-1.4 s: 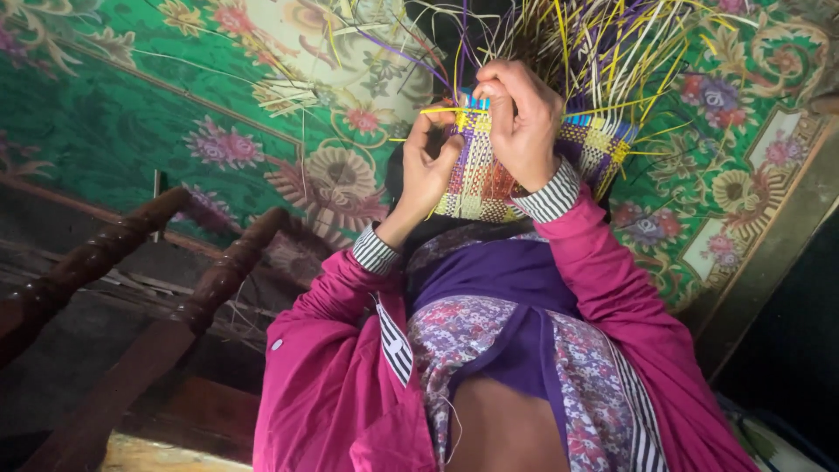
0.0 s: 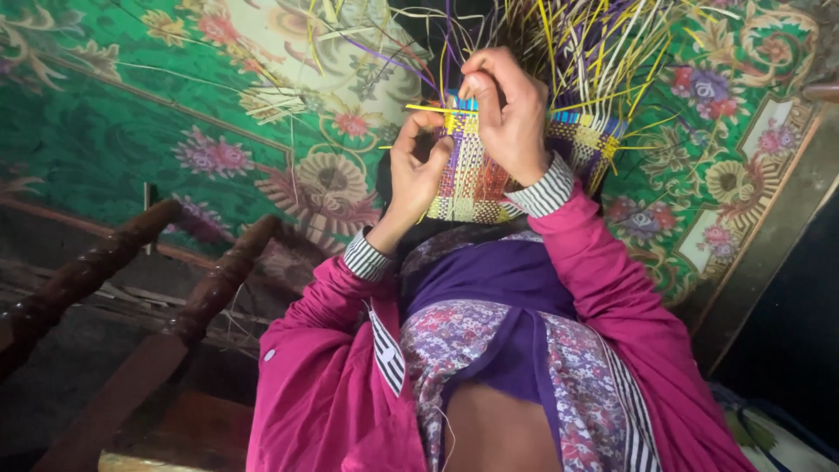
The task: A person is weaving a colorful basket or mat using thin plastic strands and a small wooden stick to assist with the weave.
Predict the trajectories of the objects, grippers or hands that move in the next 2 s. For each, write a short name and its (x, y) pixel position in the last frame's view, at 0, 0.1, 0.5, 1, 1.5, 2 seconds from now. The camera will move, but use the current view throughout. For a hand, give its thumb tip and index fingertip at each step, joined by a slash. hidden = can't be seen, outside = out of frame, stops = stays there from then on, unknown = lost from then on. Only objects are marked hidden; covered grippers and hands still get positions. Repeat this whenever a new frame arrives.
right hand: (475, 69)/(464, 76) (478, 71)/(467, 76) (484, 71)/(472, 80) (485, 76)/(471, 94) (477, 73)/(468, 88) (471, 62)/(469, 84)

